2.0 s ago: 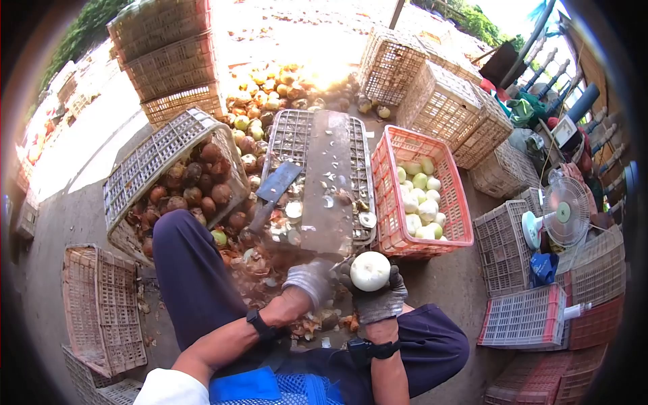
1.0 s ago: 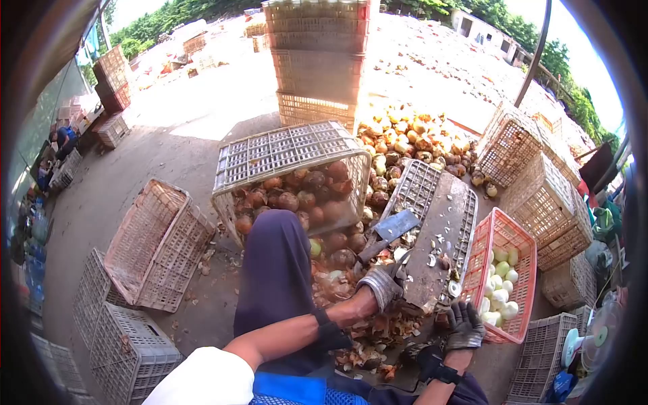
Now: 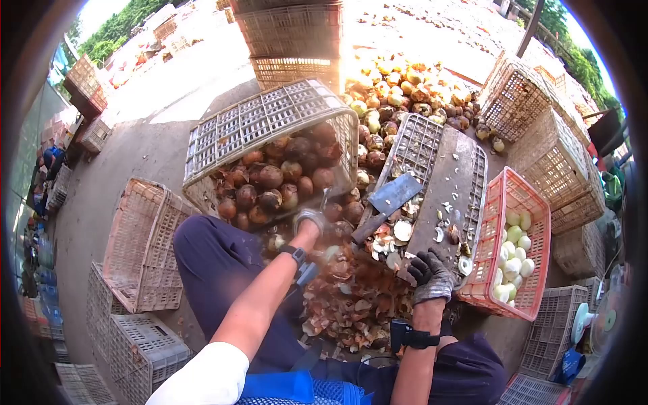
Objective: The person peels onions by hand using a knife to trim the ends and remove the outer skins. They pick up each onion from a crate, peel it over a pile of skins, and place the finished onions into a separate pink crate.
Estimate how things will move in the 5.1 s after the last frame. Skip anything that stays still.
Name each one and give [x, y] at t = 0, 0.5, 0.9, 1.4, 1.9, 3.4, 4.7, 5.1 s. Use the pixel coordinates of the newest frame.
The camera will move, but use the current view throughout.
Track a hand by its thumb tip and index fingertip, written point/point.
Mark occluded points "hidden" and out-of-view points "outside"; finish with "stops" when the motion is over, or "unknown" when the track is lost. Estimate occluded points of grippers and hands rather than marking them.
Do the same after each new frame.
small curved knife: [324, 200] [344, 210] [335, 215] [318, 191] [403, 227] [412, 268] [416, 265] [424, 258]
large onion: hidden hidden [341, 234] [336, 215] [399, 276] [432, 276] [439, 259] [444, 253]
left hand: [333, 217]/[331, 221] [349, 222]/[337, 225] [342, 234]/[333, 234] [333, 211]/[334, 207] [396, 275]/[399, 262] [391, 282]/[389, 275] [397, 292]/[398, 279] [401, 285]/[406, 270]
right hand: [429, 255]/[432, 249] [417, 258]/[423, 249] [416, 256]/[423, 245] [414, 253]/[423, 247] [381, 298]/[408, 245] [409, 284]/[449, 266] [431, 256]/[442, 246] [435, 263]/[449, 238]

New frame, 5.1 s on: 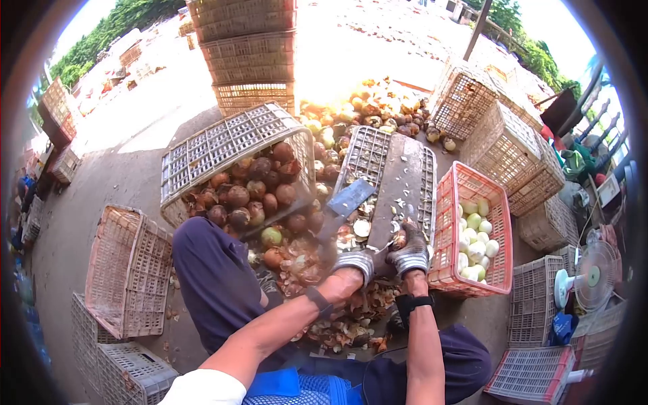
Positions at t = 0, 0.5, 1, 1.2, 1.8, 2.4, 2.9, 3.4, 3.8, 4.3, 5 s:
small curved knife: [384, 248] [385, 249] [372, 239] [385, 230] [357, 284] [373, 257] [378, 256] [384, 228] [385, 229] [384, 223] [388, 220]
large onion: [401, 240] [403, 238] [400, 248] [389, 259] [384, 294] [397, 263] [404, 262] [394, 258] [402, 263] [399, 257] [395, 258]
left hand: [367, 275]/[370, 261] [372, 272]/[373, 262] [376, 274]/[384, 248] [370, 276]/[377, 255] [348, 274]/[352, 270] [362, 288]/[362, 281] [375, 283]/[375, 273] [381, 261]/[379, 249] [378, 257]/[376, 248] [370, 230]/[368, 224] [350, 240]/[342, 225]
right hand: [394, 249]/[403, 226] [397, 243]/[403, 225] [389, 265]/[407, 235] [378, 273]/[394, 244] [379, 315]/[390, 275] [389, 273]/[388, 271] [394, 276]/[396, 270] [382, 278]/[408, 246] [386, 274]/[409, 251] [389, 263]/[409, 248] [391, 263]/[409, 250]

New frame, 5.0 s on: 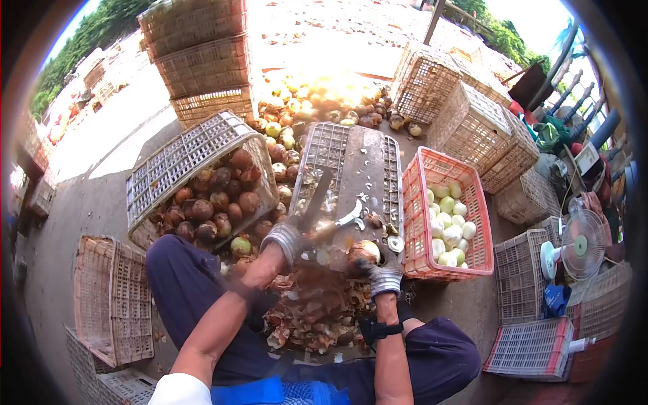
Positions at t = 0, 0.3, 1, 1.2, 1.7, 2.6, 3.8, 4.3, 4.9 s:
small curved knife: [347, 217] [347, 217] [347, 217] [347, 217] [347, 217] [347, 217] [347, 217] [341, 213] [372, 300]
large onion: [363, 255] [363, 254] [367, 252] [365, 252] [365, 254] [369, 266] [385, 277] [395, 280] [401, 281]
blue-bladed cleaver: [317, 197] [350, 244] [358, 241] [362, 238] [362, 238] [351, 230] [314, 206] stops
left hand: [310, 244]/[302, 229] [338, 296]/[330, 276] [340, 284]/[343, 260] [333, 281]/[343, 266] [336, 269]/[344, 260] [337, 262]/[334, 256] [346, 294]/[342, 287] [326, 234]/[319, 227] [335, 311]/[337, 297]
right hand: [359, 261]/[377, 245] [358, 260]/[376, 247] [358, 255]/[374, 246] [357, 256]/[373, 245] [360, 261]/[375, 245] [358, 281]/[381, 249] [376, 298]/[397, 259] [407, 296]/[403, 261] [389, 303]/[413, 261]

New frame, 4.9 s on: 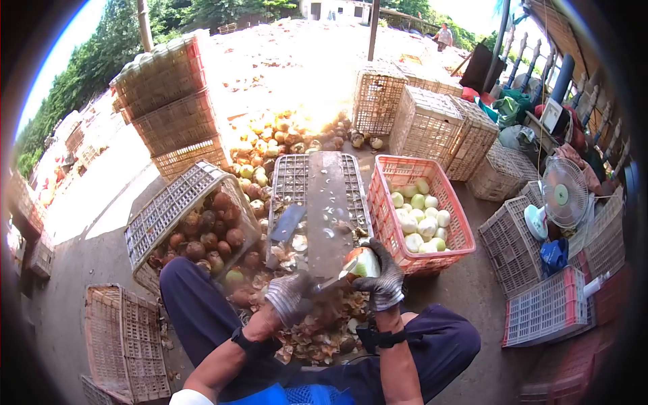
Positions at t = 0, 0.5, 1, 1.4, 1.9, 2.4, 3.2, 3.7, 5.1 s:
small curved knife: [334, 280] [336, 284] [328, 258] [323, 258] [317, 257] [311, 257] [326, 293] [311, 266] hidden
large onion: [361, 264] [360, 269] [346, 278] [335, 291] [350, 276] [330, 277] [350, 277] [344, 285] [326, 283]
left hand: [310, 301]/[309, 288] [333, 304]/[334, 298] [329, 272]/[324, 257] [320, 276]/[318, 264] [309, 285]/[307, 275] [329, 289]/[325, 263] [308, 307]/[312, 297] [303, 301]/[306, 292] [308, 283]/[309, 272]
right hand: [354, 284]/[370, 246] [344, 291]/[366, 247] [338, 301]/[350, 255] [331, 311]/[337, 269] [345, 300]/[357, 254] [338, 297]/[337, 264] [365, 282]/[353, 269] [360, 286]/[342, 272] [330, 303]/[342, 266]

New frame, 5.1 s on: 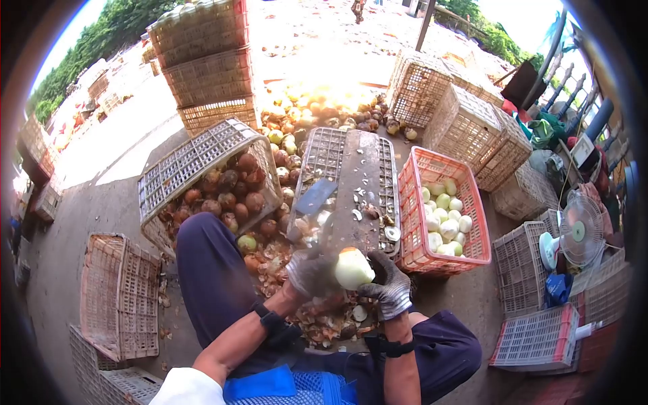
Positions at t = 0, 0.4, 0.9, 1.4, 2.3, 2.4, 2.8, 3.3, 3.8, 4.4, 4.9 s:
small curved knife: hidden hidden [353, 287] [351, 287] [353, 272] [353, 271] [354, 264] hidden hidden hidden hidden
large onion: [353, 268] [360, 270] [369, 273] [375, 273] [373, 276] [371, 276] [360, 280] [358, 280] [366, 280] [353, 284] [356, 284]
left hand: [337, 266]/[340, 254] [341, 265]/[343, 261] [342, 294]/[338, 290] [342, 295]/[333, 286] [336, 283]/[336, 277] [340, 283]/[342, 271] [347, 280]/[341, 268] [331, 270]/[331, 262] [326, 267]/[324, 254] [337, 263]/[334, 259] [323, 265]/[321, 259]
right hand: [355, 290]/[372, 253] [355, 286]/[366, 250] [356, 284]/[382, 254] [363, 285]/[384, 258] [367, 292]/[381, 258] [361, 288]/[379, 259] [344, 294]/[369, 261] [346, 299]/[367, 260] [357, 297]/[375, 261] [347, 305]/[359, 263] [352, 290]/[358, 266]

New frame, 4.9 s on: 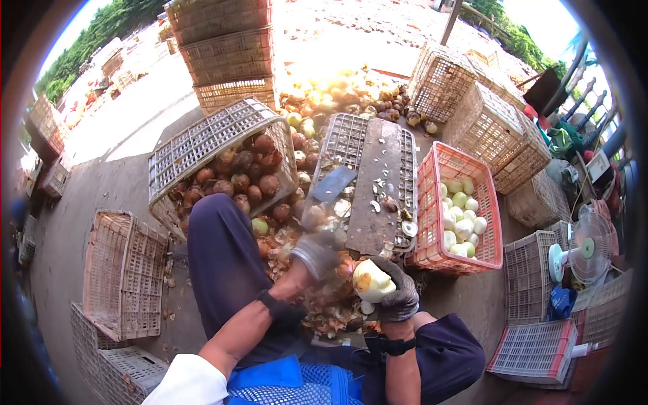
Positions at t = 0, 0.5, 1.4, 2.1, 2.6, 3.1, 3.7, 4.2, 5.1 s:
small curved knife: hidden hidden hidden [363, 247] [370, 234] [372, 255] [373, 281] [375, 283] [364, 260]
large onion: [373, 280] [395, 271] [385, 271] [385, 272] [384, 273] [386, 278] [393, 274] stops
left hand: [340, 257]/[338, 251] [341, 268]/[338, 256] [338, 254]/[339, 241] [361, 278]/[358, 263] [361, 279]/[366, 264] [343, 252]/[343, 242] [356, 288]/[358, 282] [355, 289]/[361, 278] [360, 272]/[359, 266]
right hand: [368, 286]/[377, 262] [398, 282]/[399, 254] [390, 285]/[394, 252] [395, 292]/[397, 253] [368, 284]/[400, 254] [381, 297]/[395, 257] [404, 284]/[401, 257] [417, 285]/[403, 257] [412, 283]/[397, 256]

